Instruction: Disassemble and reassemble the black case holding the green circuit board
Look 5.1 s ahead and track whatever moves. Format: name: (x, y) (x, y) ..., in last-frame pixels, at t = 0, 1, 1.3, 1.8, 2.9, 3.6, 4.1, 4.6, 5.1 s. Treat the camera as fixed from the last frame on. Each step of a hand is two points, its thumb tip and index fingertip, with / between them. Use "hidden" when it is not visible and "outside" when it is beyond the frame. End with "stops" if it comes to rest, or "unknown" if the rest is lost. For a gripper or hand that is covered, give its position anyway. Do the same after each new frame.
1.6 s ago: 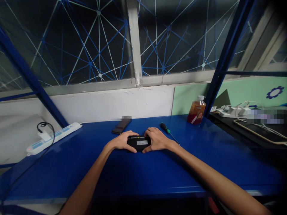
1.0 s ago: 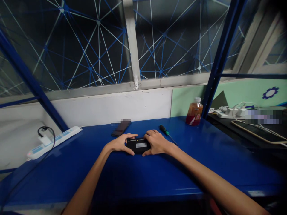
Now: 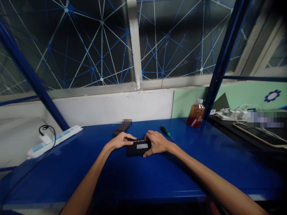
left hand: (134, 144)/(137, 140) (135, 146)/(138, 140) (133, 157)/(138, 142) (134, 159)/(138, 142) (134, 157)/(138, 140) stops
right hand: (144, 159)/(147, 142) (145, 159)/(146, 141) (145, 158)/(146, 141) (145, 158)/(146, 141) (144, 156)/(145, 141) (144, 156)/(146, 140) (144, 157)/(145, 141) (150, 155)/(147, 137) (153, 154)/(153, 138)

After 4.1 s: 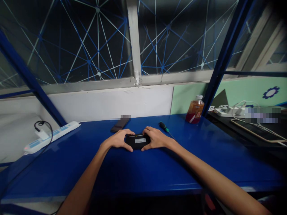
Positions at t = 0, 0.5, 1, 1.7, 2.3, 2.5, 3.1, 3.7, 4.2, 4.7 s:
green and black screwdriver: (167, 130) (167, 130) (167, 130) (167, 130) (167, 130) (167, 130) (167, 130) (167, 130) (167, 130) (170, 124)
left hand: (132, 151)/(137, 136) (133, 152)/(137, 136) (132, 151)/(137, 136) (137, 151)/(139, 138) (137, 150)/(137, 137) (137, 149)/(138, 137) (138, 152)/(141, 133) (135, 150)/(139, 132) (147, 149)/(147, 132) (154, 147)/(153, 132)
right hand: (143, 152)/(143, 137) (148, 150)/(145, 133) (152, 150)/(151, 134) (151, 150)/(152, 135) (151, 148)/(152, 135) (150, 148)/(152, 134) (151, 148)/(149, 132) (149, 150)/(146, 131) (160, 122)/(164, 120) (161, 120)/(165, 122)

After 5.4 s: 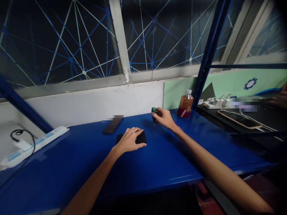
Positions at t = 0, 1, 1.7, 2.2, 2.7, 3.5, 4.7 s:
black plastic case with white label: (132, 140) (132, 141) (131, 140) (131, 140) (131, 140) (132, 140) (133, 132)
green and black screwdriver: (154, 119) (150, 119) (150, 118) (150, 115) (148, 116) (154, 116) (150, 112)
left hand: (147, 145)/(145, 130) (149, 138)/(148, 138) (147, 135)/(148, 135) (145, 131)/(146, 132) (143, 130)/(144, 130) (149, 144)/(146, 128) (146, 136)/(143, 120)
right hand: (153, 113)/(154, 115) (153, 109)/(154, 112) (154, 107)/(155, 110) (156, 105)/(156, 108) (156, 107)/(156, 108) (157, 107)/(158, 108) (158, 106)/(160, 106)

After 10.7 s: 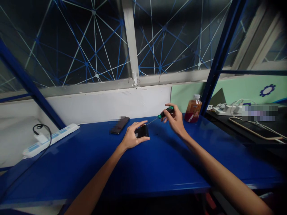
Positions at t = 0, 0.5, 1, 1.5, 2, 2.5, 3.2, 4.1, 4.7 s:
black plastic case with white label: (138, 133) (137, 132) (137, 131) (135, 140) stops
green and black screwdriver: (160, 116) (159, 116) (160, 115) (163, 121) (162, 121) (160, 122) stops
left hand: (151, 138)/(148, 121) (150, 137)/(147, 120) (148, 135)/(145, 119) (151, 144)/(151, 128) (152, 145)/(151, 129) (151, 139)/(151, 135) (151, 138)/(149, 138) (151, 143)/(152, 132) (150, 146)/(150, 131)
right hand: (165, 110)/(166, 105) (163, 112)/(166, 104) (164, 110)/(166, 105) (163, 116)/(163, 111) (162, 117)/(163, 113) stops

